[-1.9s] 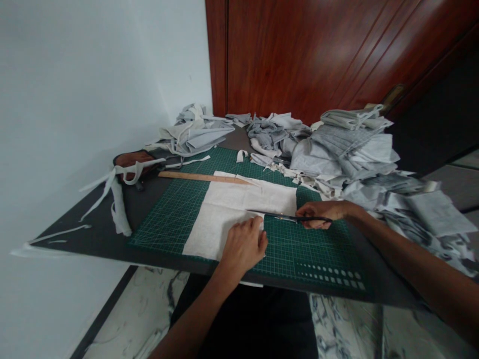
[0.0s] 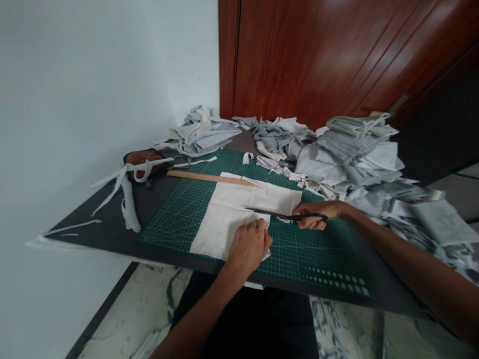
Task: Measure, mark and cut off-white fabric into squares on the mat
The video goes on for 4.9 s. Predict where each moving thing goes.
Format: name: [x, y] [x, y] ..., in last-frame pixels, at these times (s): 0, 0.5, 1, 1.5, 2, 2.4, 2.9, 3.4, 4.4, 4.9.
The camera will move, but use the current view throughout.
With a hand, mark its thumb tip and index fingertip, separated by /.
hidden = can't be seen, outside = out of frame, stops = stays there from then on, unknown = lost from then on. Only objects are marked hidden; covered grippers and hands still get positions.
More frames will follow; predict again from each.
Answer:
black tailor scissors: [284, 216] [281, 215] [278, 215] [278, 215] [276, 217] [276, 217] [277, 216] [281, 220] [264, 216] [261, 215]
left hand: [262, 231]/[263, 233] [263, 230]/[264, 232] [263, 230]/[264, 232] [263, 231]/[263, 233] [264, 232]/[264, 235] [264, 234]/[264, 236] [264, 232]/[264, 235] [259, 228]/[261, 233] [253, 232]/[256, 241] [253, 231]/[257, 240]
right hand: [298, 230]/[304, 222] [295, 228]/[300, 219] [293, 230]/[295, 221] [291, 227]/[295, 220] [290, 230]/[294, 221] [288, 230]/[294, 222] [288, 231]/[294, 224] [297, 224]/[298, 230] [279, 220]/[281, 229] [274, 220]/[278, 226]

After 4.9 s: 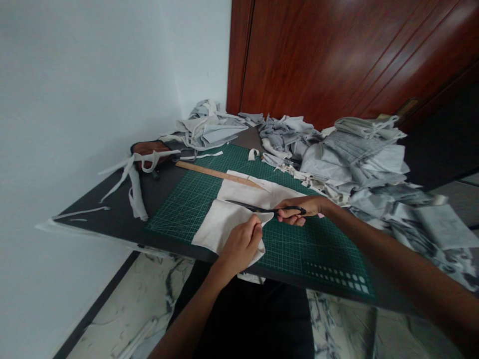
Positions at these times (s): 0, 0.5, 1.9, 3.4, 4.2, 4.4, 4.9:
black tailor scissors: [266, 210] [264, 209] [262, 208] [256, 209] [291, 179] [297, 177] [299, 177]
off-white fabric square: [226, 227] [231, 232] [231, 232] [232, 232] [250, 234] [244, 232] [262, 219]
left hand: [258, 224]/[261, 234] [261, 220]/[264, 228] [259, 221]/[260, 230] [258, 221]/[260, 231] [258, 221]/[260, 219] [263, 227]/[266, 215] [283, 204]/[275, 203]
right hand: [280, 215]/[282, 222] [276, 218]/[281, 221] [279, 210]/[280, 219] [271, 214]/[276, 214] [296, 197]/[300, 195] [299, 197]/[302, 193] [299, 198]/[305, 190]

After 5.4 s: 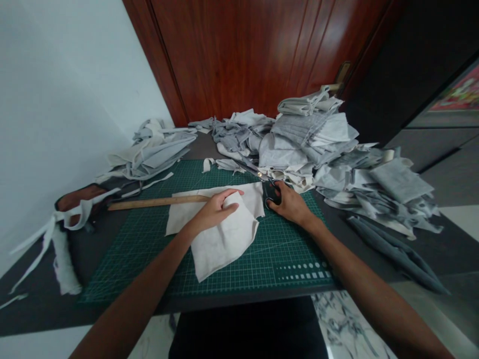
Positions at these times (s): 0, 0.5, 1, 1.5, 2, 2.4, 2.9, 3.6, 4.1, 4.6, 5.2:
black tailor scissors: [260, 175] [261, 174] [256, 181] [265, 191] [254, 214] stops
off-white fabric square: [222, 234] [231, 221] [233, 220] [237, 219] [238, 217] [241, 214] [244, 212] [245, 210] [232, 205] [211, 258] [226, 229]
left hand: [240, 206]/[243, 195] [225, 185]/[226, 188] [225, 187]/[231, 190] [230, 185]/[233, 185] [226, 182]/[229, 181] [233, 189]/[235, 180] [238, 192]/[239, 187] [239, 193]/[240, 190] [225, 182]/[231, 186] [236, 222]/[239, 216] [233, 216]/[235, 199]
right hand: [268, 201]/[272, 185] [266, 198]/[270, 189] [269, 203]/[270, 192] [278, 206]/[271, 195] [262, 179]/[254, 185] [256, 176]/[264, 189] [263, 173]/[271, 188] [263, 171]/[265, 185] [256, 182]/[261, 190] [250, 187]/[252, 196] [244, 200]/[248, 204]

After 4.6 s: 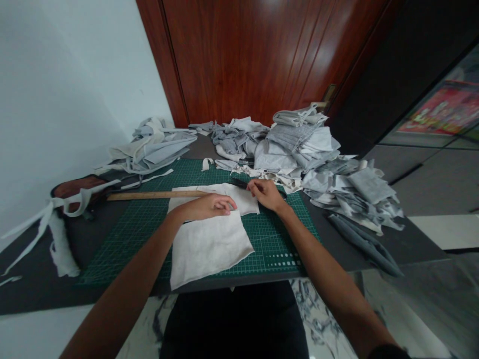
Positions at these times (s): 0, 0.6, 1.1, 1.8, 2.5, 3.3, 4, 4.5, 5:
off-white fabric square: [210, 244] [225, 219] [218, 167] [216, 173] stops
long off-white fabric rectangle: [216, 196] [216, 196] [216, 196] [215, 206] [232, 201] [238, 156] [234, 233] [236, 244] [233, 243]
left hand: [232, 215]/[235, 211] [230, 209]/[232, 195] [180, 161]/[166, 152] [216, 198]/[219, 196] [230, 197]/[236, 187] [200, 143]/[200, 145] [188, 250]/[202, 252] [198, 257]/[208, 255] [180, 208]/[187, 201]
right hand: [247, 184]/[248, 193] [242, 194]/[244, 199] [263, 174]/[258, 156] [240, 218]/[239, 211] [257, 175]/[259, 177] [275, 150]/[277, 155] [277, 244]/[277, 243] [277, 219]/[273, 217] [270, 200]/[266, 200]

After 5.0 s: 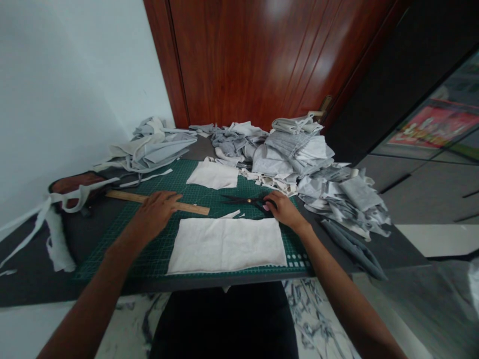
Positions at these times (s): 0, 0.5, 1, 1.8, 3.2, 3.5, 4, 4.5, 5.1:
long off-white fabric rectangle: [228, 244] [228, 244] [228, 244] [228, 244] [218, 249] stops
wooden ruler: [158, 202] [159, 203] [229, 271] [241, 256] [237, 258] [236, 259] [232, 262] [226, 262] [226, 262]
pink tailor's chalk: [266, 207] [268, 205] [269, 206] [268, 206] [251, 225] [252, 228] [242, 218] [233, 216] hidden
left hand: [178, 209]/[185, 201] [168, 202]/[160, 206] [231, 221]/[222, 237] [238, 226]/[232, 225] [228, 235]/[227, 215] [230, 241]/[236, 223] [233, 244]/[231, 222] [233, 246]/[230, 220] [228, 241]/[230, 227]
right hand: [266, 203]/[262, 203] [274, 198]/[268, 197] [274, 204]/[269, 205] [270, 206]/[265, 207] [250, 226]/[247, 224] [252, 228]/[247, 233] [242, 219]/[242, 224] [235, 216]/[237, 222] [234, 219]/[236, 226]

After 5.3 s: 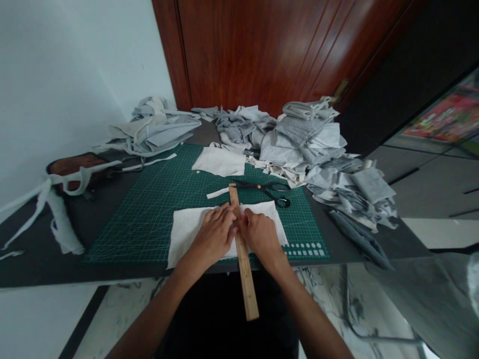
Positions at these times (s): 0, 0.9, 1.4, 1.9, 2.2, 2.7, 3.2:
black tailor scissors: [260, 186] [260, 186] [260, 186] [260, 186] [259, 186] [261, 188] [283, 180]
left hand: [233, 226]/[239, 211] [236, 226]/[239, 209] [237, 227]/[238, 213] [238, 230]/[243, 216] [239, 233]/[241, 218] stops
right hand: [243, 216]/[245, 222] [257, 255]/[256, 263] [264, 187]/[264, 189] [276, 190]/[273, 186] [276, 189]/[274, 181] [282, 202]/[273, 189] [298, 195]/[296, 189]

